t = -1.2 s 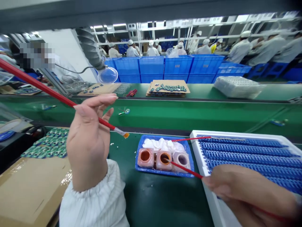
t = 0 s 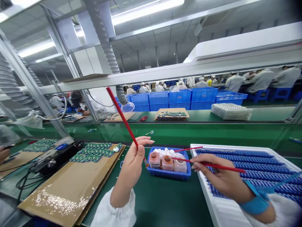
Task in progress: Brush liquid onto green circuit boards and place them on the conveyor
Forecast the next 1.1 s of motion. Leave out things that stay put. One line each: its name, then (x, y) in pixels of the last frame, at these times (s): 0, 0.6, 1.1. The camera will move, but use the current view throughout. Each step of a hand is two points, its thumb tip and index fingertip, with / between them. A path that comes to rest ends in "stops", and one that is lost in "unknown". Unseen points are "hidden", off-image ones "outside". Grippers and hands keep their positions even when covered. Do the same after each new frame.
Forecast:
red brush with wide tip: (127, 126) (221, 142) (246, 135)
red brush with thin tip: (208, 165) (226, 139) (247, 127)
left hand: (141, 144)/(152, 144) (181, 142)/(179, 123) (160, 131)/(161, 128)
right hand: (197, 163)/(193, 162) (203, 136)/(196, 139) (252, 125)/(246, 124)

